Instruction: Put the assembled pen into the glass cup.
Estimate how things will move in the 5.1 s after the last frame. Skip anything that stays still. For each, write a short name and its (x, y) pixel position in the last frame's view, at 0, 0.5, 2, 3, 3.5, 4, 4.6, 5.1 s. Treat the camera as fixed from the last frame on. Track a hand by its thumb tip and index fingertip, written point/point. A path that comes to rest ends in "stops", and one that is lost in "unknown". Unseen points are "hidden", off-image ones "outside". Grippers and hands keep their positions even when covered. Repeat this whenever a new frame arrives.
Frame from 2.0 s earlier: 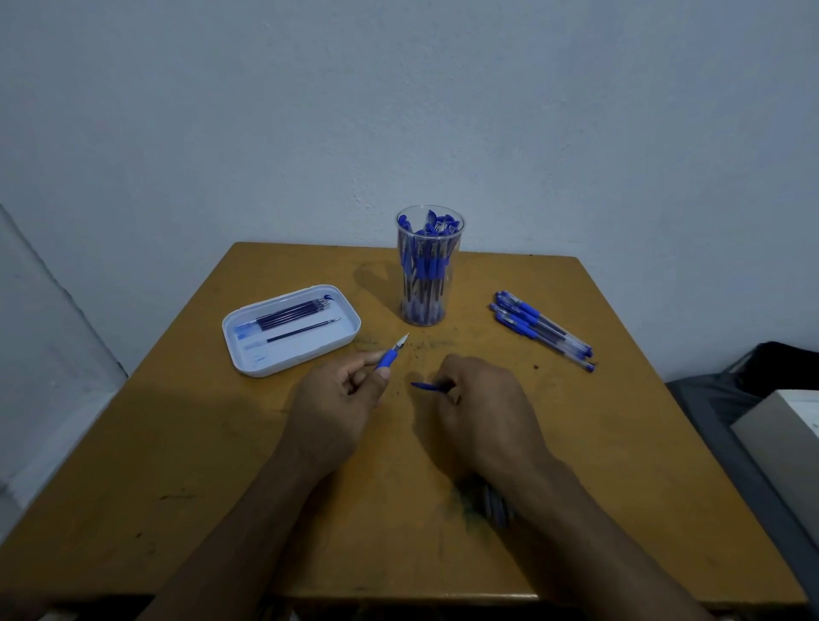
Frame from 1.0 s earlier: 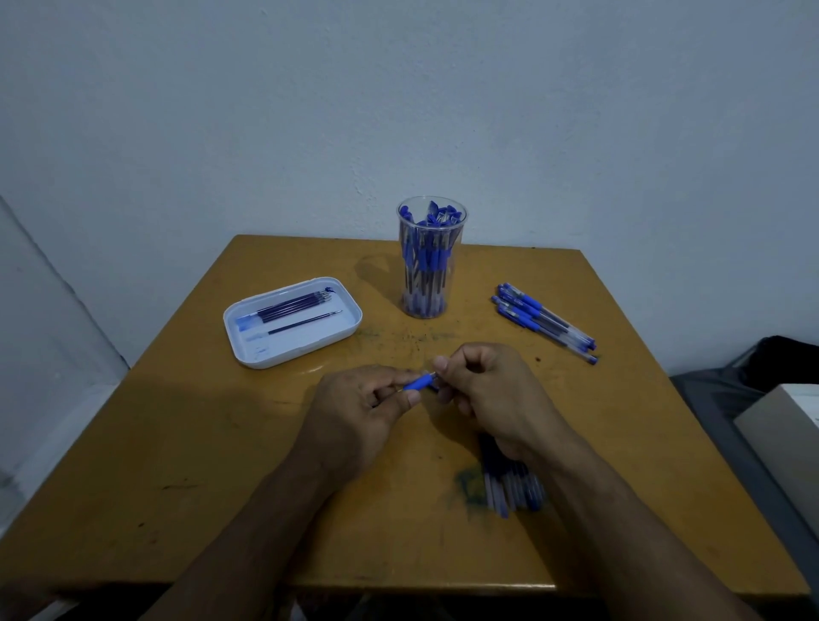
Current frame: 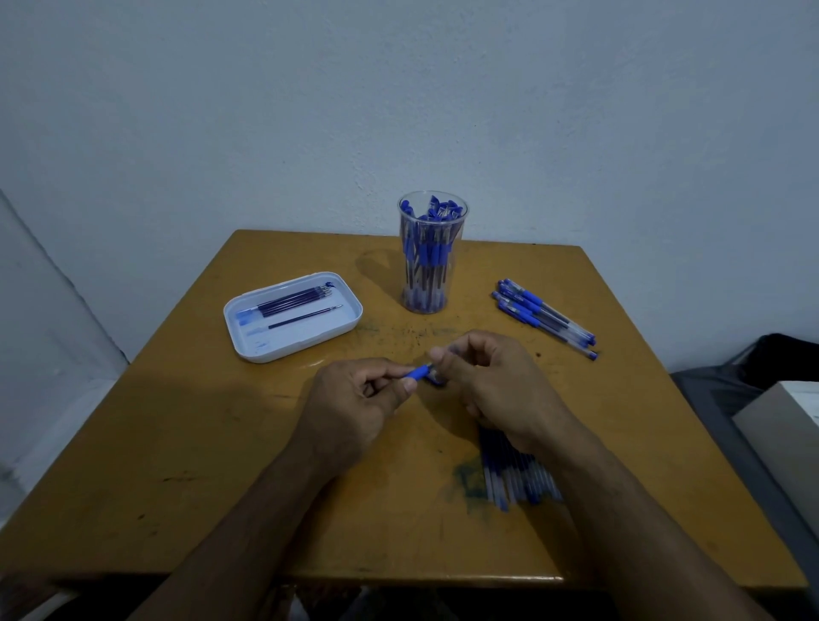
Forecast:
clear pen with blue grip: (413, 375) (414, 375) (396, 349) (409, 361) (414, 364) (416, 367) (405, 355) (196, 293)
blue ink refill: hidden hidden (418, 326) (518, 333) (567, 434) (552, 440) (552, 441) hidden
left hand: (412, 379)/(421, 369) (414, 381)/(422, 368) (394, 356)/(400, 348) (403, 368)/(409, 367) (408, 371)/(414, 368) (410, 373)/(416, 370) (400, 360)/(404, 359) (187, 300)/(194, 295)
right hand: (434, 350)/(438, 364) (443, 356)/(439, 363) (421, 389)/(422, 385) (522, 318)/(511, 304) (556, 400)/(553, 401) (550, 396)/(548, 400) (535, 392)/(544, 395) (321, 319)/(314, 310)

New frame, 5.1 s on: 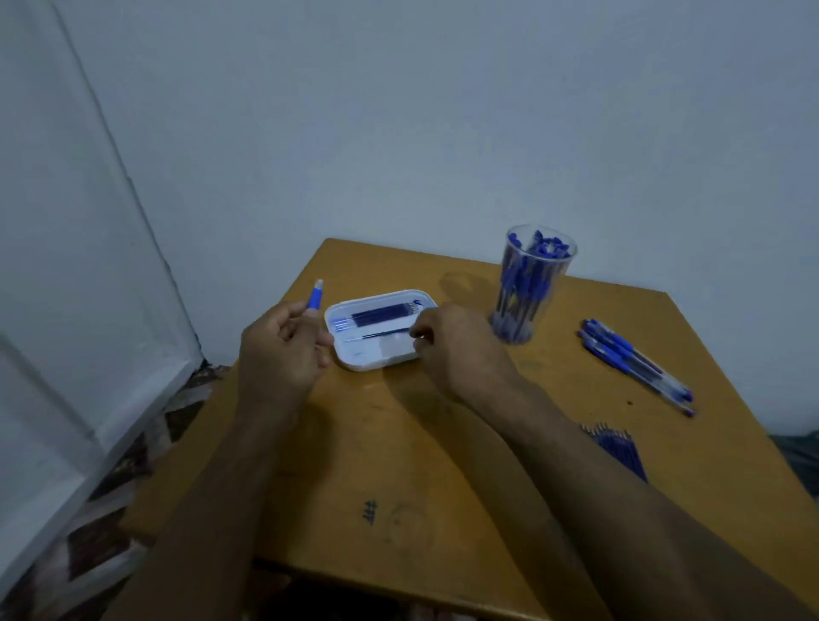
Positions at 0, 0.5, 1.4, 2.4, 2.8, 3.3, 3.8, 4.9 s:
clear pen with blue grip: (314, 300) (274, 300) (478, 352) (529, 392) (531, 393) (534, 396) (502, 361) (529, 403)
small metal pen tip: (511, 433) (511, 433) (511, 433) (511, 433) (511, 433) (511, 433) hidden (566, 390)
blue ink refill: (383, 333) (369, 334) (531, 344) (628, 347) (625, 349) (566, 385) (520, 340) hidden
left hand: (307, 305)/(310, 301) (265, 304)/(270, 299) (470, 359)/(482, 344) (523, 401)/(531, 377) (524, 402)/(534, 379) (526, 407)/(536, 383) (497, 370)/(505, 356) (521, 410)/(532, 386)
right hand: (422, 337)/(413, 328) (379, 321)/(375, 318) (523, 344)/(518, 352) (608, 350)/(596, 361) (606, 352)/(590, 364) (600, 361)/(585, 373) (522, 408)/(520, 409) (576, 385)/(565, 383)

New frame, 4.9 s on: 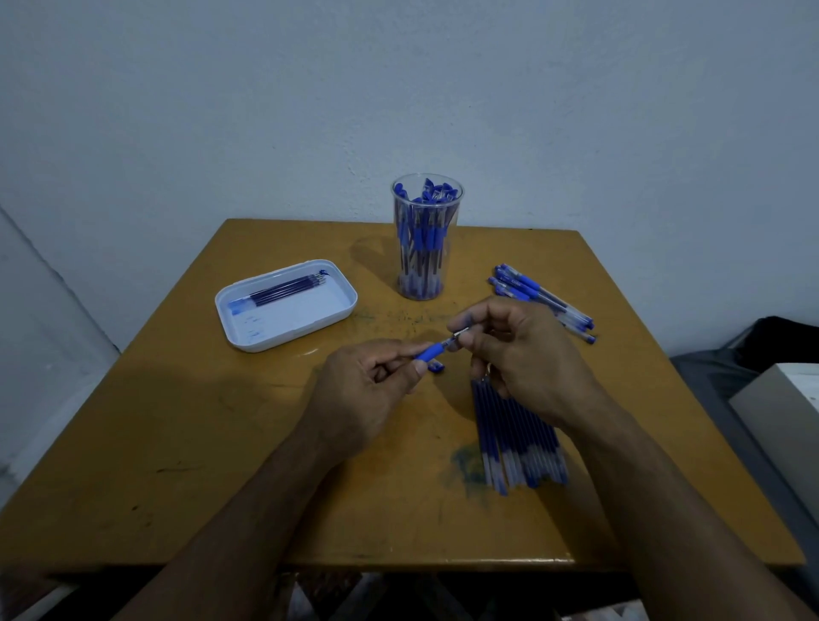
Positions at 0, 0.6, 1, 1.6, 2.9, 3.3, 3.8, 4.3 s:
clear pen with blue grip: (426, 355) (428, 356) (427, 355) (427, 356) (408, 337) (421, 347) stops
blue pen cap: (435, 366) (435, 366) (435, 366) (435, 366) (460, 320) (464, 319) (464, 331) (456, 328)
small metal pen tip: (458, 335) (454, 342) hidden hidden (432, 318) hidden hidden hidden
left hand: (418, 363)/(429, 338) (420, 367)/(429, 338) (418, 365)/(425, 336) (418, 365)/(426, 337) (401, 348)/(408, 323) (414, 358)/(418, 328) (406, 366)/(426, 329) (407, 366)/(425, 329)
right hand: (468, 329)/(457, 329) (461, 334)/(457, 336) (454, 331)/(454, 342) (451, 338)/(449, 340) (453, 318)/(451, 308) (461, 319)/(469, 302) (457, 331)/(467, 319) (443, 336)/(461, 310)

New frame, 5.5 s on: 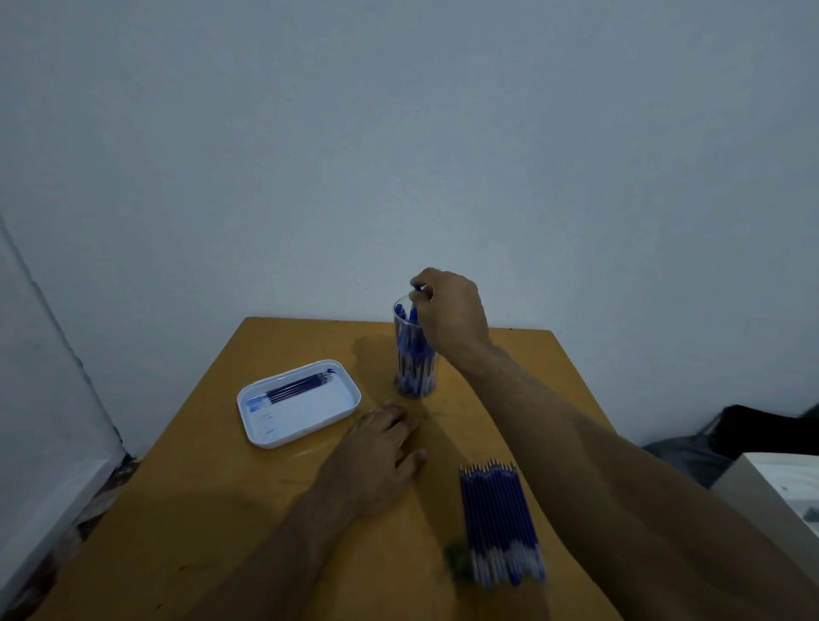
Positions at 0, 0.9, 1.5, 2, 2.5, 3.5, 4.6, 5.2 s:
clear pen with blue grip: hidden (497, 392) (494, 400) (421, 462) (417, 468) (402, 453) (404, 465) (411, 473)
blue pen cap: hidden (485, 385) (482, 396) (441, 421) (439, 450) (439, 430) (419, 464) (419, 464)
small metal pen tip: hidden hidden hidden hidden hidden (411, 436) (424, 448) (432, 457)
left hand: (425, 445)/(417, 410) (423, 444)/(416, 411) (425, 444)/(418, 410) (409, 442)/(423, 454) (419, 465)/(424, 485) (398, 451)/(413, 454) (406, 474)/(406, 451) (410, 478)/(414, 470)
right hand: (420, 287)/(416, 277) (511, 398)/(507, 396) (498, 401)/(496, 387) (417, 443)/(418, 444) (426, 459)/(427, 453) (449, 419)/(446, 426) (438, 422)/(435, 456) (430, 458)/(422, 454)

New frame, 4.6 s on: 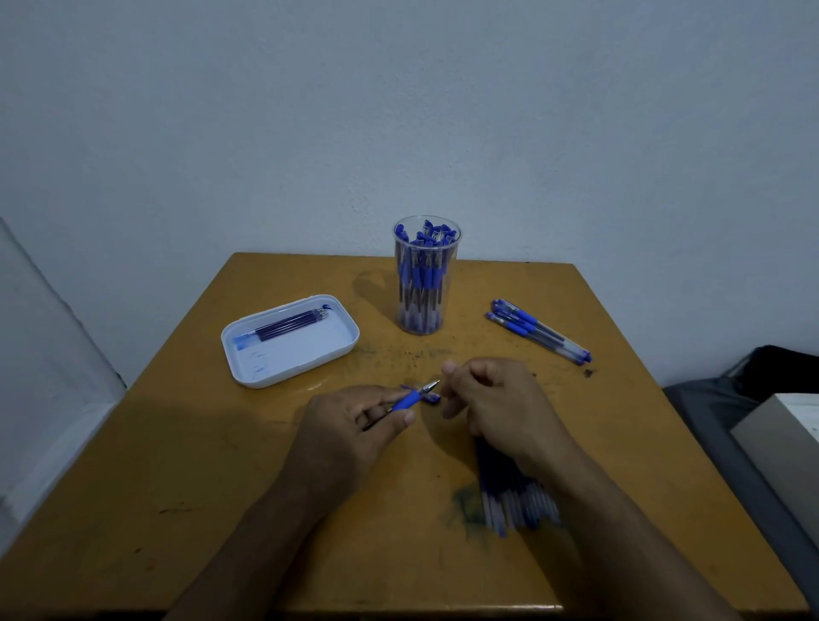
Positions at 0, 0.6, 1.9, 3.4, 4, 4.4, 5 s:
clear pen with blue grip: (404, 402) (412, 411) (412, 409) (391, 380) (411, 388) stops
small metal pen tip: (430, 385) (439, 395) hidden hidden (428, 419) stops
blue ink refill: hidden hidden hidden (411, 360) (434, 360) (449, 360) (548, 428)
left hand: (408, 414)/(408, 389) (414, 418)/(418, 410) (417, 418)/(419, 408) (395, 388)/(395, 382) (401, 401)/(413, 389) (403, 402)/(413, 394) (401, 396)/(408, 401)
right hand: (445, 356)/(442, 394) (437, 397)/(427, 392) (433, 382)/(434, 396) (429, 419)/(428, 400) (435, 360)/(422, 361) (451, 361)/(442, 350) (535, 387)/(533, 383)

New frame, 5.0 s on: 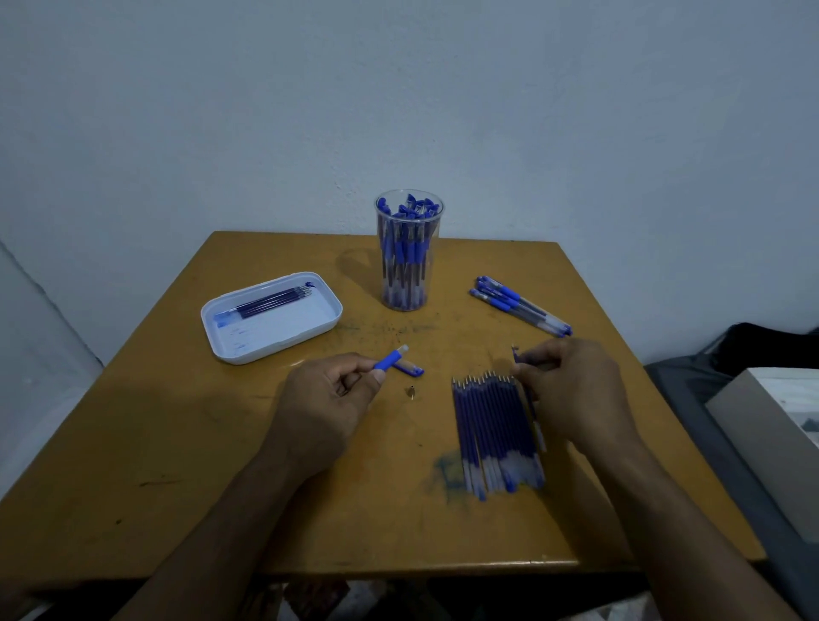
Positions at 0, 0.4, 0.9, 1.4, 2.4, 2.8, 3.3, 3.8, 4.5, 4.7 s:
clear pen with blue grip: (386, 361) (388, 364) (388, 364) (373, 350) (125, 293) (174, 286) (337, 321) (395, 356) (401, 363) (401, 362)
blue ink refill: (529, 398) (538, 427) (532, 427) hidden hidden hidden hidden hidden hidden hidden
blue ink refill: hidden hidden hidden hidden (249, 315) (308, 306) (406, 293) (477, 303) (451, 323) (434, 337)
left hand: (384, 368)/(390, 372) (383, 372)/(392, 369) (383, 372)/(391, 368) (366, 358)/(373, 352) (122, 300)/(128, 294) (167, 296)/(175, 288) (330, 331)/(341, 322) (394, 363)/(405, 352) (399, 370)/(410, 357) (398, 370)/(410, 357)
right hand: (516, 359)/(515, 355) (528, 384)/(524, 389) (527, 384)/(521, 389) (491, 372)/(495, 377) (260, 306)/(260, 307) (270, 290)/(249, 291) (393, 313)/(388, 319) (466, 306)/(450, 316) (442, 327)/(433, 330) (438, 330)/(435, 346)

